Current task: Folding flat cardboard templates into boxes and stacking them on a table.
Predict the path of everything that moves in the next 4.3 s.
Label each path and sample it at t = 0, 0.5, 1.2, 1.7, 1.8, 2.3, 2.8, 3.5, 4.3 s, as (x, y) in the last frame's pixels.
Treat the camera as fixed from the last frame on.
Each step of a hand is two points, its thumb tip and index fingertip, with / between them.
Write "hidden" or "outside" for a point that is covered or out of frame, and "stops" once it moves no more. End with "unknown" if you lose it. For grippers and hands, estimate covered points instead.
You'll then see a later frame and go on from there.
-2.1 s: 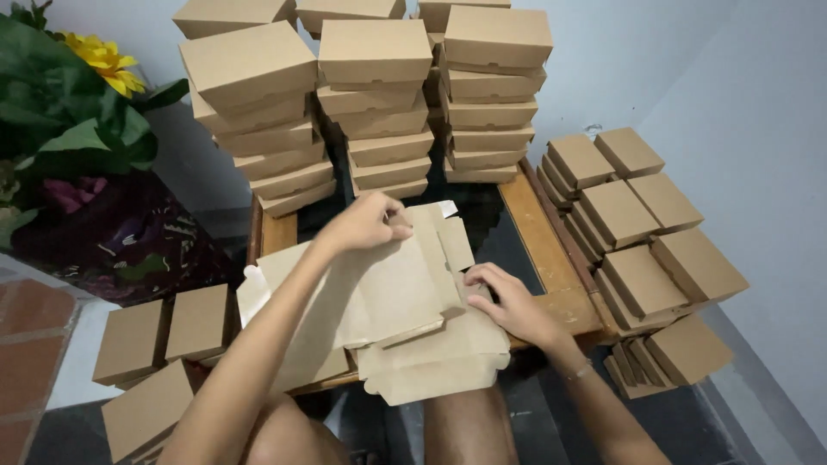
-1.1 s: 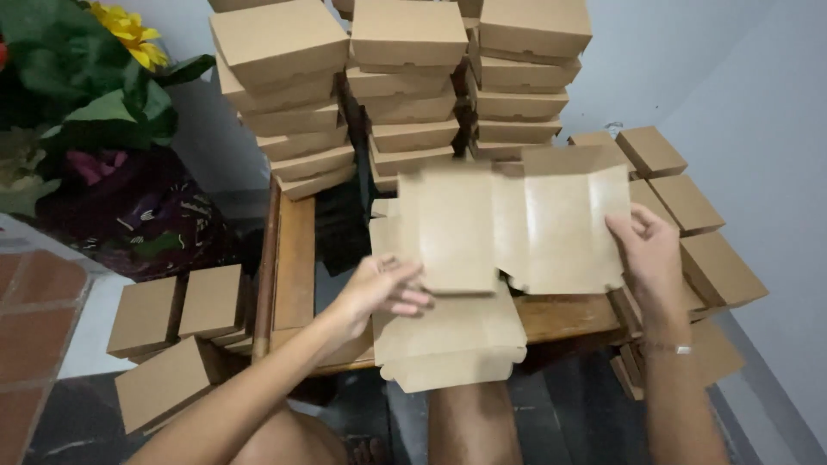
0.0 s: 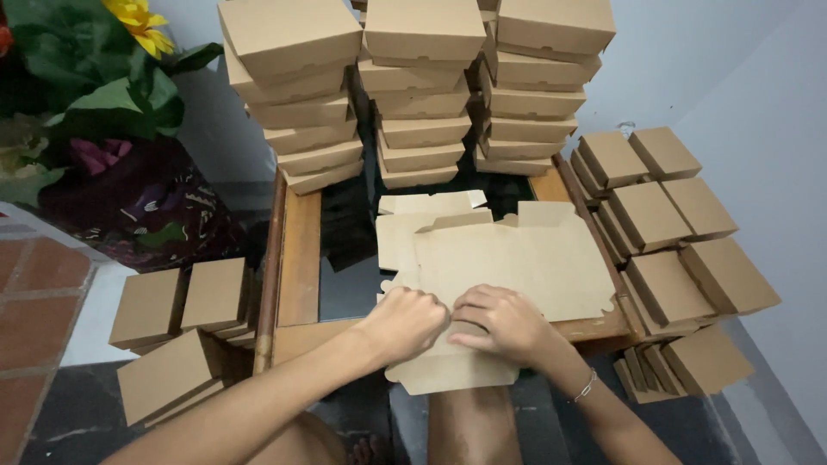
left hand: (436, 322)/(426, 325) (432, 305)/(429, 312) (431, 302)/(429, 296) (432, 299)/(433, 269) (431, 298)/(430, 272) (429, 294)/(429, 276) (429, 296)/(428, 275) (430, 295)/(429, 271) (440, 293)/(437, 295)
right hand: (453, 332)/(456, 320) (444, 313)/(449, 310) (444, 315)/(452, 305) (440, 317)/(450, 301) (437, 318)/(449, 300) (423, 316)/(445, 294) (411, 317)/(444, 288) (434, 321)/(473, 287) (506, 301)/(499, 289)

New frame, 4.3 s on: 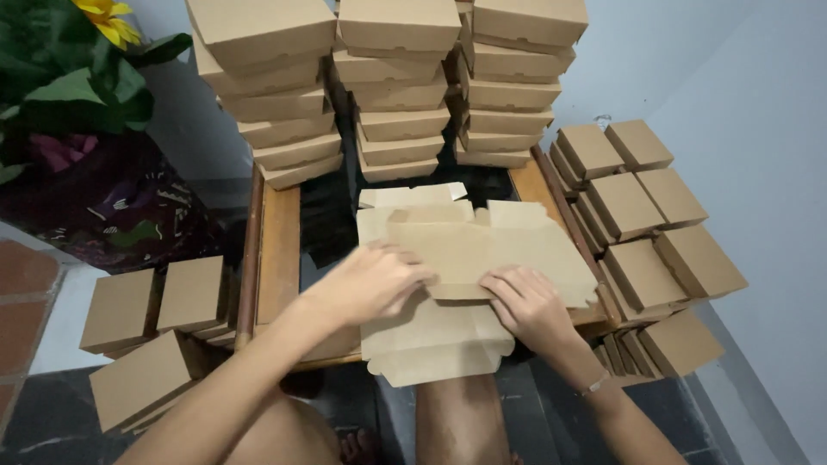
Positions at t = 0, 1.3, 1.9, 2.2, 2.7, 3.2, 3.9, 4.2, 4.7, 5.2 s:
flat cardboard box template: (481, 253) (454, 254) stops
left hand: (420, 287)/(418, 289) (398, 296)/(400, 301) (401, 286)/(403, 285) (400, 287)/(402, 281) (393, 291)/(396, 260) (393, 288)/(402, 254) (374, 281)/(402, 256) (371, 281)/(399, 258) stops
right hand: (486, 294)/(480, 282) (430, 288)/(439, 297) (431, 285)/(439, 284) (435, 293)/(442, 281) (441, 303)/(449, 280) (432, 304)/(445, 278) (403, 307)/(417, 276) (394, 307)/(406, 278) (383, 309)/(400, 284) (379, 307)/(403, 281)

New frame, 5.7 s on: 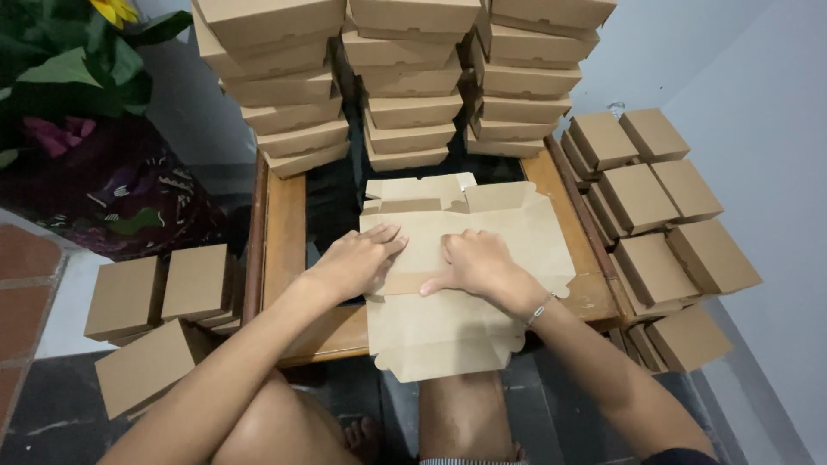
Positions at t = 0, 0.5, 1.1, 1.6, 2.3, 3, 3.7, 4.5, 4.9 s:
flat cardboard box template: (467, 243) (463, 244) (425, 249) stops
left hand: (391, 262)/(407, 245) (437, 275)/(406, 254) (408, 307)/(389, 290) (432, 322)/(425, 291) (425, 278)/(414, 281) (422, 276)/(421, 275) (410, 282)/(422, 282) (402, 295)/(424, 282) (404, 296)/(425, 283)
right hand: (420, 297)/(454, 266) (466, 330)/(477, 281) (439, 318)/(445, 286) (440, 302)/(445, 288) (429, 270)/(432, 262) (437, 287)/(447, 269) (427, 291)/(447, 266) (414, 297)/(429, 268) (416, 297)/(439, 264)

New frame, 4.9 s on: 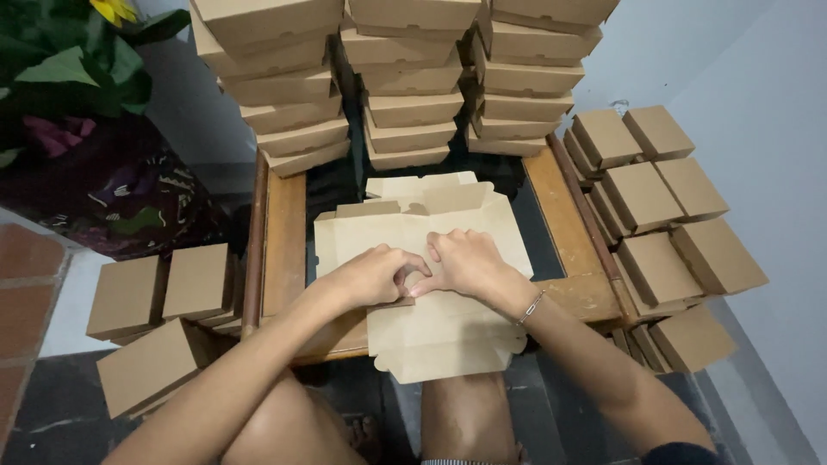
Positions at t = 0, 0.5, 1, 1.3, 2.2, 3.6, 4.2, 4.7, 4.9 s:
flat cardboard box template: (420, 248) (421, 248) (396, 255) (385, 261) (383, 258) (381, 250) stops
left hand: (404, 296)/(425, 283) (417, 289)/(426, 276) (417, 284)/(415, 292) (420, 318)/(416, 292) (429, 283)/(418, 298) (411, 275)/(414, 247) (403, 260)/(411, 247) (398, 257)/(401, 254) (396, 255)/(401, 251)
right hand: (416, 297)/(440, 263) (457, 287)/(479, 258) (473, 325)/(478, 281) (457, 320)/(459, 285) (453, 277)/(460, 284) (450, 285)/(464, 256) (431, 286)/(451, 251) (413, 285)/(423, 251) (409, 284)/(418, 251)

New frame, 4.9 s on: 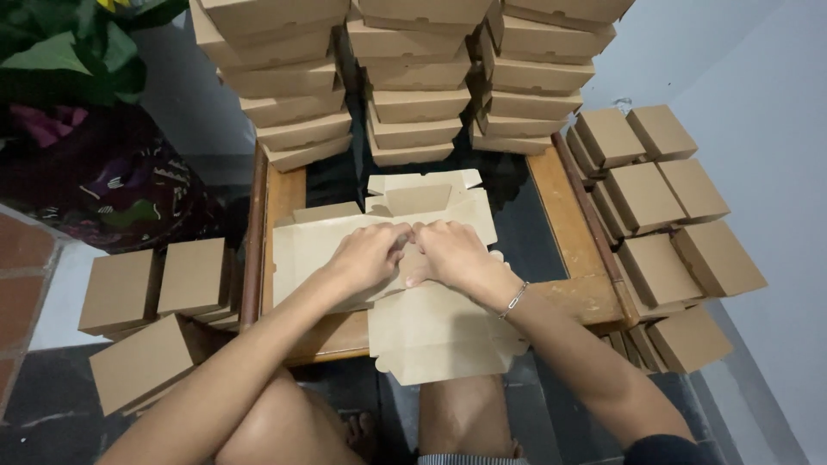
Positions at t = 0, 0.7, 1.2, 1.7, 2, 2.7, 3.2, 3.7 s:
flat cardboard box template: (382, 251) (386, 250) (386, 254) (381, 254) (359, 261) stops
left hand: (399, 254)/(405, 250) (404, 263)/(404, 248) (406, 263)/(406, 245) (436, 267)/(433, 253) (420, 271)/(406, 284) (429, 269)/(429, 250) (431, 287)/(436, 256) (430, 288)/(449, 265)
right hand: (412, 284)/(422, 250) (419, 287)/(437, 251) (460, 284)/(494, 257) (480, 312)/(484, 281) (464, 307)/(464, 277) (459, 279)/(460, 274) (462, 262)/(458, 255) (458, 265)/(453, 249)

